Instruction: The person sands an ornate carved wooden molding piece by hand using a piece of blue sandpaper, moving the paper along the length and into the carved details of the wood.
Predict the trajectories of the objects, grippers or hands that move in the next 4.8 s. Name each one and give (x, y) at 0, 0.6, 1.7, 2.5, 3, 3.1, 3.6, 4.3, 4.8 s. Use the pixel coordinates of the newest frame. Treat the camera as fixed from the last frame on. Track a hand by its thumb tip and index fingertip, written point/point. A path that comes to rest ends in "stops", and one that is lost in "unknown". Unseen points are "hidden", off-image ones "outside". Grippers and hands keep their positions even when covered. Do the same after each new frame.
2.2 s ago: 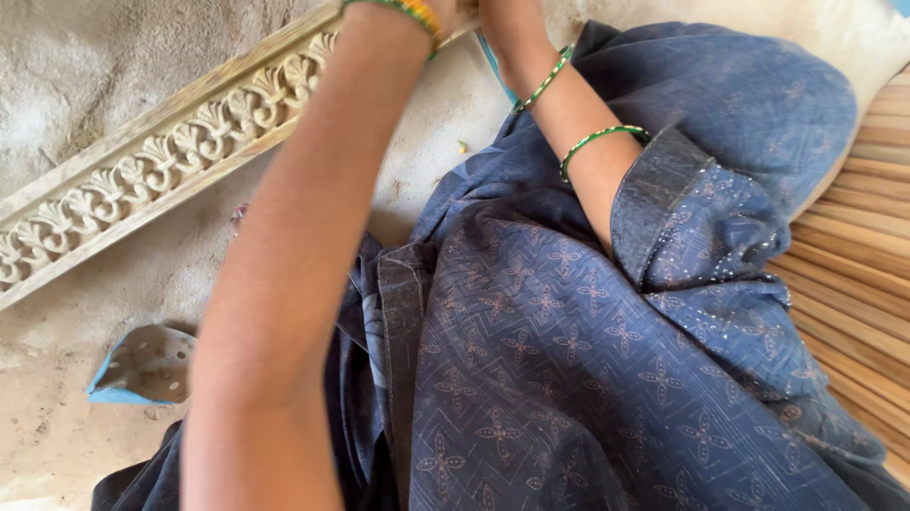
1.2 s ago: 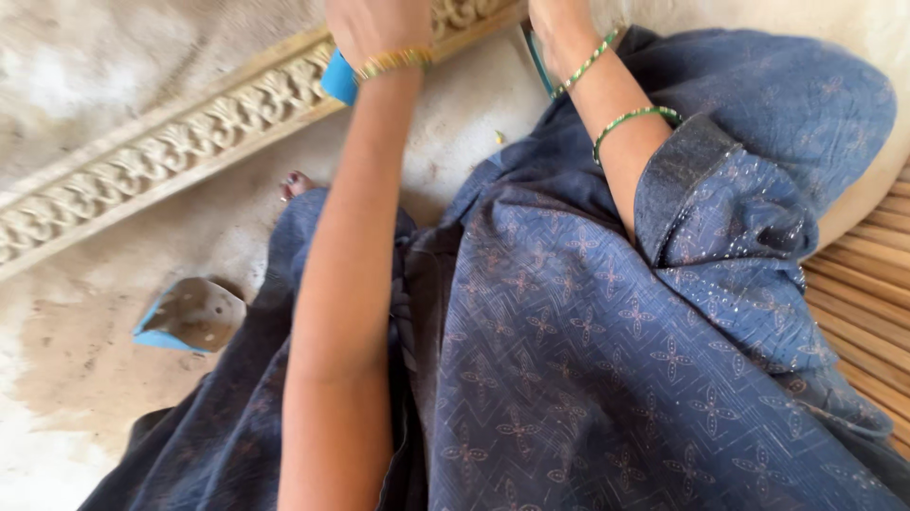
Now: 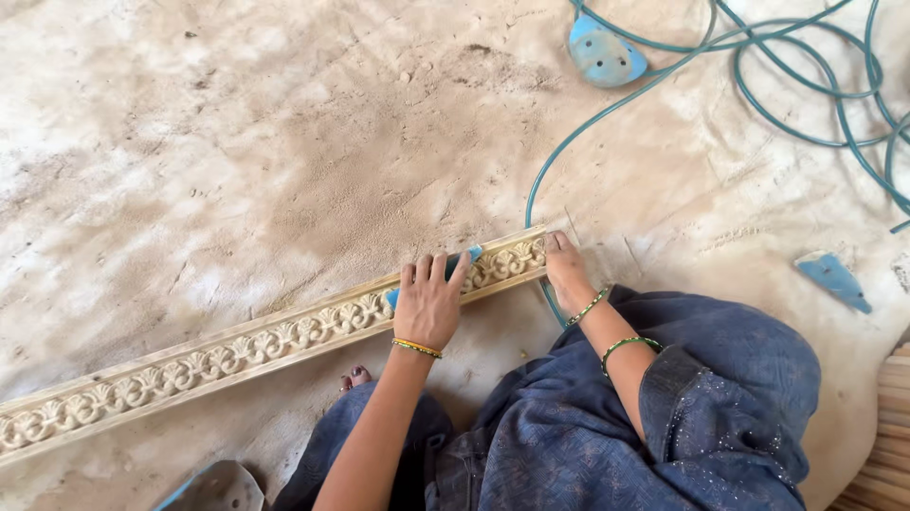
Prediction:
blue sandpaper piece: (438, 273) (430, 264) (427, 266) (488, 236) (485, 244) (502, 242) (494, 238) (475, 244) (479, 260)
carved wooden molding: (277, 342) (292, 325) (339, 317) (334, 317) (338, 315) (340, 314) (336, 311) (327, 317) (316, 321)
left hand: (453, 287)/(460, 250) (447, 280)/(456, 241) (455, 279)/(472, 252) (511, 248)/(518, 233) (516, 255)/(521, 237) (543, 242)/(544, 231) (533, 241)/(533, 229) (503, 252)/(506, 233) (517, 250)/(515, 239)
right hand: (548, 237)/(543, 233) (537, 225)/(529, 226) (549, 229)/(541, 230) (552, 231)/(545, 224) (568, 226)/(550, 232) (570, 225)/(543, 230) (565, 220)/(541, 234) (555, 219)/(536, 229) (545, 227)/(537, 230)

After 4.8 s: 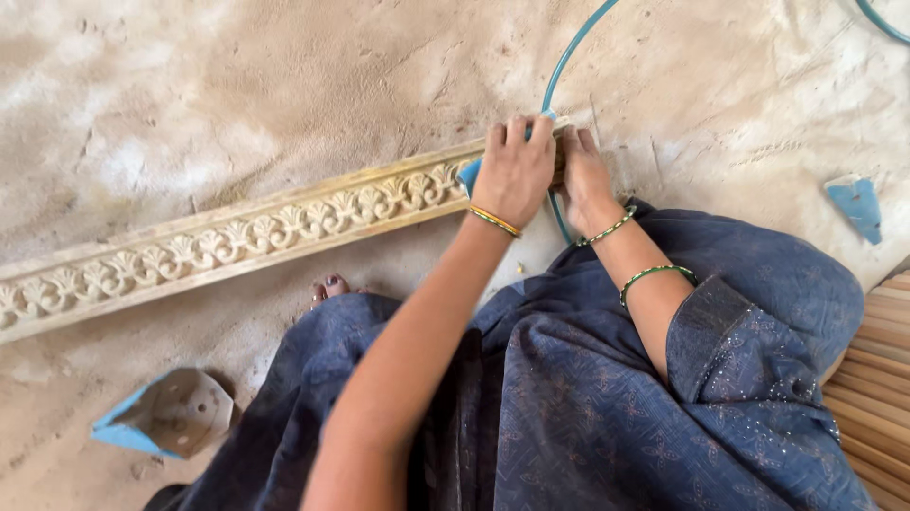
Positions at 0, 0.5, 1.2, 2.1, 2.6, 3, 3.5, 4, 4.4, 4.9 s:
blue sandpaper piece: (486, 165) (398, 181) (461, 166) (361, 194) (460, 163) (441, 164) (413, 191) (405, 194) (413, 191) (412, 165)
carved wooden molding: (282, 227) (263, 232) (285, 228) (279, 228) (280, 224) (286, 222) (282, 215) stops
left hand: (536, 156)/(534, 140) (441, 184)/(442, 153) (506, 162)/(511, 137) (412, 201)/(423, 156) (493, 171)/(495, 145) (476, 179)/(484, 144) (430, 204)/(461, 170) (459, 200)/(483, 174) (465, 186)/(478, 151) (466, 158)/(469, 142)
right hand: (570, 125)/(557, 128) (570, 124)/(561, 117) (577, 132)/(576, 119) (579, 133)/(571, 125) (572, 134)/(567, 122) (573, 127)/(567, 119) (565, 119)/(555, 124) (545, 143)/(557, 134) (542, 137)/(553, 140) (556, 129)/(568, 136)

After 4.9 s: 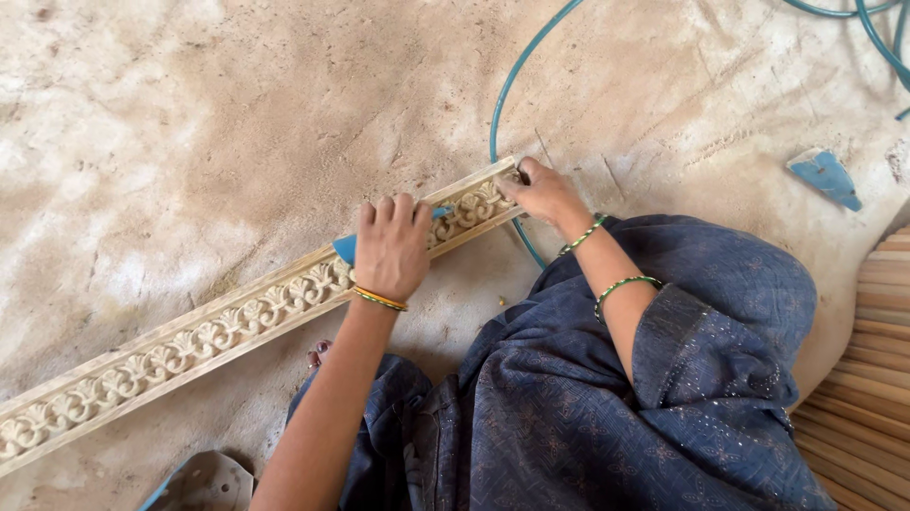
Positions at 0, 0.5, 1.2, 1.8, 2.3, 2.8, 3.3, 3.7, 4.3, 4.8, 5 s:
blue sandpaper piece: (370, 241) (359, 249) (373, 242) (400, 225) (388, 222) (360, 241) (331, 257) (384, 213) (394, 222) (389, 231) (362, 248)
carved wooden molding: (259, 311) (268, 316) (273, 323) (282, 316) (283, 313) (281, 314) (276, 311) (278, 318) (285, 314) (279, 321) (279, 320)
left hand: (417, 226)/(417, 211) (419, 227)/(414, 223) (433, 227)/(439, 211) (463, 213)/(470, 196) (457, 215)/(461, 202) (433, 234)/(436, 218) (405, 243)/(412, 229) (458, 216)/(468, 201) (472, 221)/(473, 214) (471, 221)/(474, 213) (453, 230)/(457, 223)
right hand: (501, 180)/(516, 183) (520, 163)/(515, 177) (546, 166)/(529, 185) (548, 170)/(526, 188) (543, 166)/(520, 184) (548, 166)/(530, 183) (548, 166)/(529, 175) (538, 164)/(520, 178) stops

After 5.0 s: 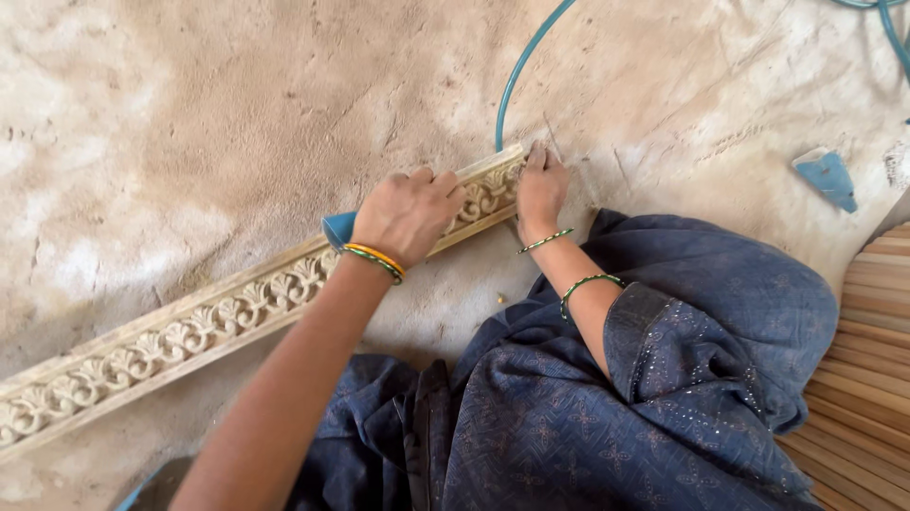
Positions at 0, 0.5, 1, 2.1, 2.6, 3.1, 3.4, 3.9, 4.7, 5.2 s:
blue sandpaper piece: (350, 227) (351, 213) (370, 222) (320, 232) (328, 234) (315, 238) (248, 265) (386, 217) (354, 245) (398, 224)
carved wooden molding: (259, 297) (258, 300) (259, 297) (247, 293) (253, 290) (252, 292) (244, 295) (247, 300) (203, 295) (99, 322)
left hand: (449, 212)/(453, 205) (448, 208)/(451, 202) (451, 205)/(455, 196) (415, 220)/(417, 211) (409, 215)/(417, 202) (405, 225)/(419, 207) (350, 250)/(369, 234) (467, 203)/(465, 194) (443, 222)/(456, 201) (382, 168)/(370, 174)
right hand: (535, 147)/(519, 161) (531, 143)/(516, 152) (529, 142)/(514, 154) (527, 144)/(515, 155) (537, 138)/(523, 144) (536, 140)/(520, 146) (539, 145)/(523, 149) (535, 141)/(521, 147) (520, 139)/(513, 141) (401, 269)/(390, 192)

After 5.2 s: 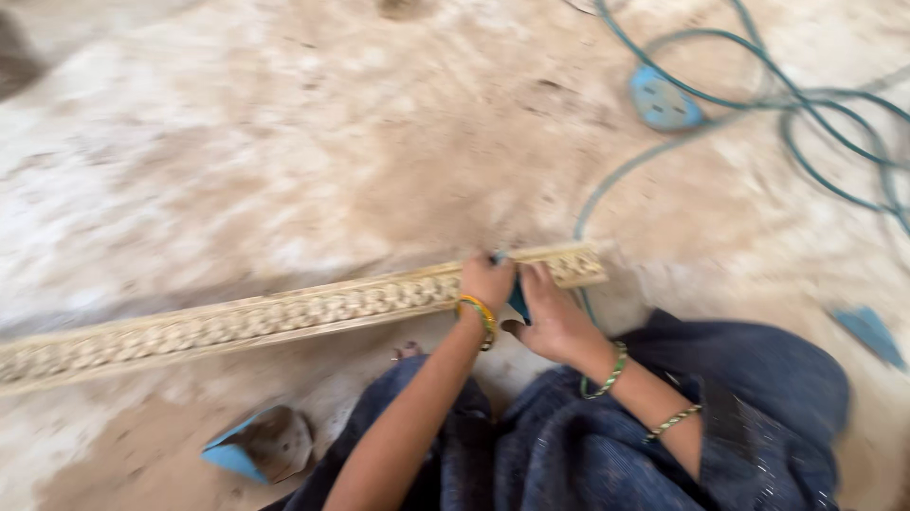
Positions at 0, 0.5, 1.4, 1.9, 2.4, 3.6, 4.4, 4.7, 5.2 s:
blue sandpaper piece: (516, 295) (605, 266) (652, 304) (654, 303) (656, 297) (656, 303) (644, 290) (631, 284) (693, 298)
carved wooden molding: (301, 312) (403, 304) (391, 310) (396, 306) (402, 309) (400, 310) (398, 312) (407, 308) (408, 304)
left hand: (511, 257)/(500, 262) (531, 295)/(522, 269) (500, 308)/(520, 263) (495, 301)/(519, 259) (491, 304)/(520, 258) stops
right hand: (515, 322)/(523, 264) (618, 300)/(609, 260) (614, 292)/(607, 268) (619, 294)/(606, 263) (623, 285)/(607, 259) (619, 287)/(609, 266) (633, 285)/(616, 269) (642, 289)/(621, 273) (632, 285)/(628, 279)

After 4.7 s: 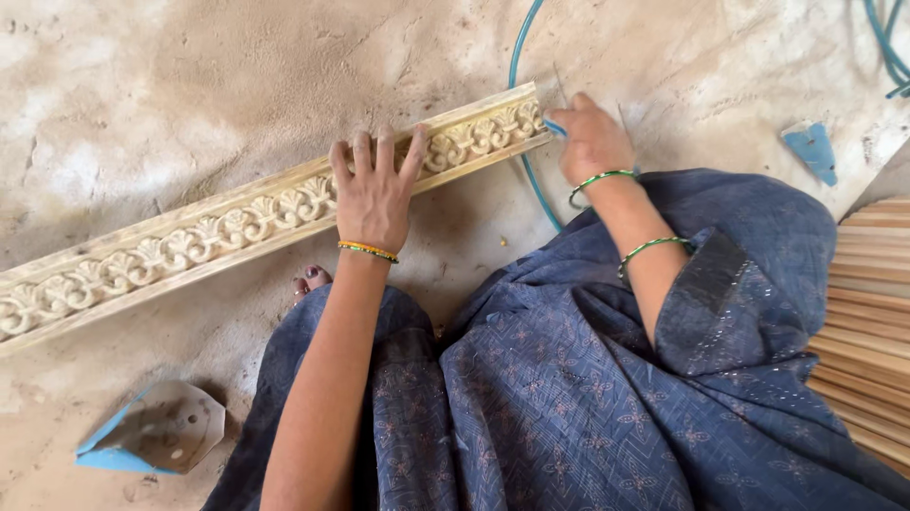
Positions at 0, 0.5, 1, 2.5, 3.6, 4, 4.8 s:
blue sandpaper piece: (559, 129) (630, 139) (642, 145) (563, 202) (552, 182) (561, 182) (562, 184)
right hand: (572, 135)/(547, 116) (560, 131)/(555, 123) (568, 139)/(560, 136) (544, 119)/(556, 114) (551, 108)/(558, 96) stops

